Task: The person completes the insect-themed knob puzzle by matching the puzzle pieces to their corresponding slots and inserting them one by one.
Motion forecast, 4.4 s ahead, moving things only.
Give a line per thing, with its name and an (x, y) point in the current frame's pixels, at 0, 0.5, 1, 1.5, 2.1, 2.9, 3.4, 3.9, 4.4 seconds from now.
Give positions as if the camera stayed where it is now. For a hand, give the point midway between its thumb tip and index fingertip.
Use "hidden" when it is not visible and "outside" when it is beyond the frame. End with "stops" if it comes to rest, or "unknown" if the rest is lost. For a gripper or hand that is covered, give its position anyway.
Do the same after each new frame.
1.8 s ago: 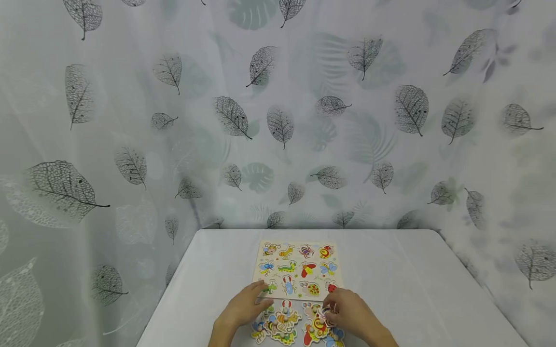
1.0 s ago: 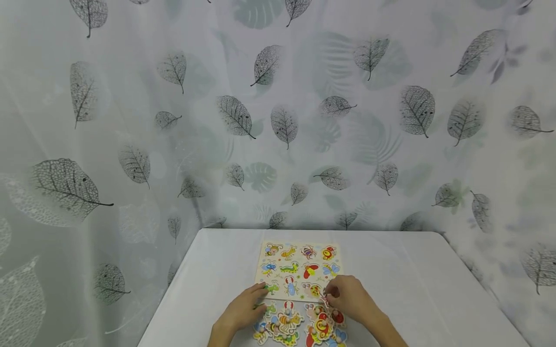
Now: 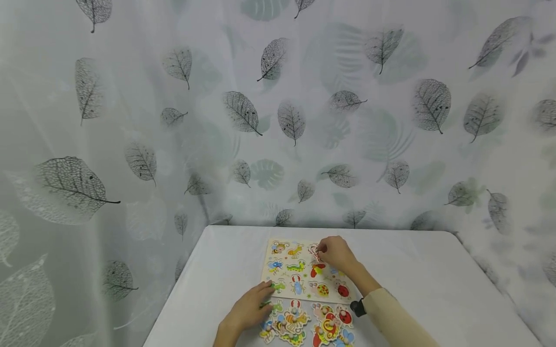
right hand: (321, 254) (316, 251) (315, 249) (315, 249) (315, 249) (314, 250) (314, 251) (316, 261) (327, 293)

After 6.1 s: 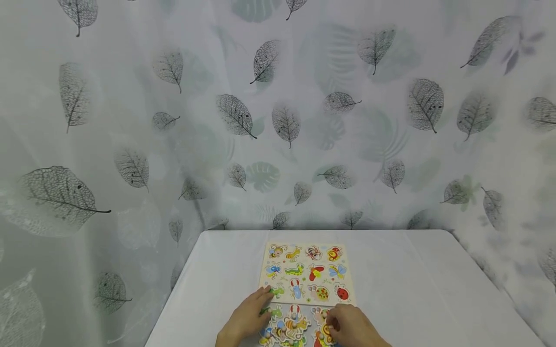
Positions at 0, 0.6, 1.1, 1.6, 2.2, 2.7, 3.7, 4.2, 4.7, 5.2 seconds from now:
yellow and red bug puzzle piece: (328, 331) (328, 329) (328, 323) (327, 303) (334, 274) (332, 262) (333, 255) stops
right hand: (333, 329) (332, 328) (331, 322) (331, 302) (337, 275) (334, 264) (337, 253) stops

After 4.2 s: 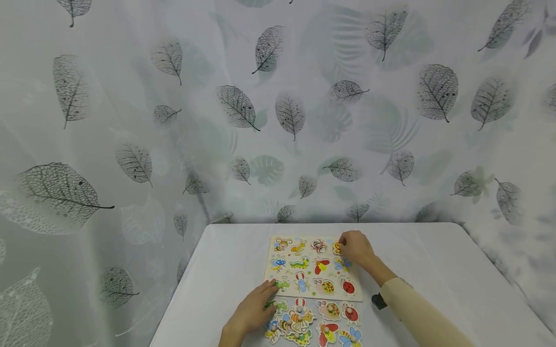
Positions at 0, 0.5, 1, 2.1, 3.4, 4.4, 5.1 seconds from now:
right hand: (343, 246) (342, 246) (342, 247) (344, 260) (349, 311) stops

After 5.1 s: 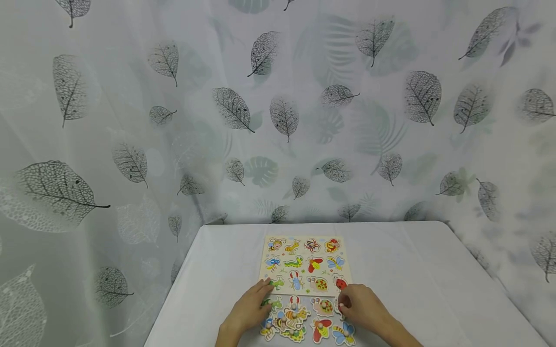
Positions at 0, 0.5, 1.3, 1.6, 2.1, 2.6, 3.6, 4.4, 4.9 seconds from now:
red ladybug puzzle piece: (342, 307) (340, 292) (339, 282) stops
right hand: (343, 308) (342, 296) (340, 283) (340, 282) (340, 282) (340, 282) (342, 285) (343, 303) (343, 318)

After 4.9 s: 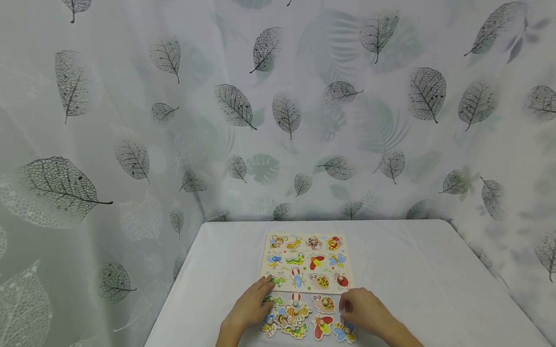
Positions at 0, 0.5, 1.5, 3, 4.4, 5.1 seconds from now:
blue dragonfly puzzle piece: (345, 332) (345, 332) (342, 331) (335, 270) (336, 262) (335, 260)
right hand: (345, 316) (345, 323) (347, 334) (340, 273) (342, 262) (341, 261)

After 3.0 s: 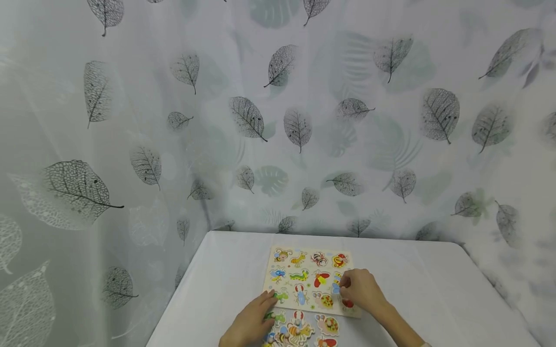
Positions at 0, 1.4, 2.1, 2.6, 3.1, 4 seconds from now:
blue dragonfly puzzle piece: (340, 288) (341, 279) stops
right hand: (345, 291) (347, 280) (346, 279) (346, 280) (343, 282) (331, 320)

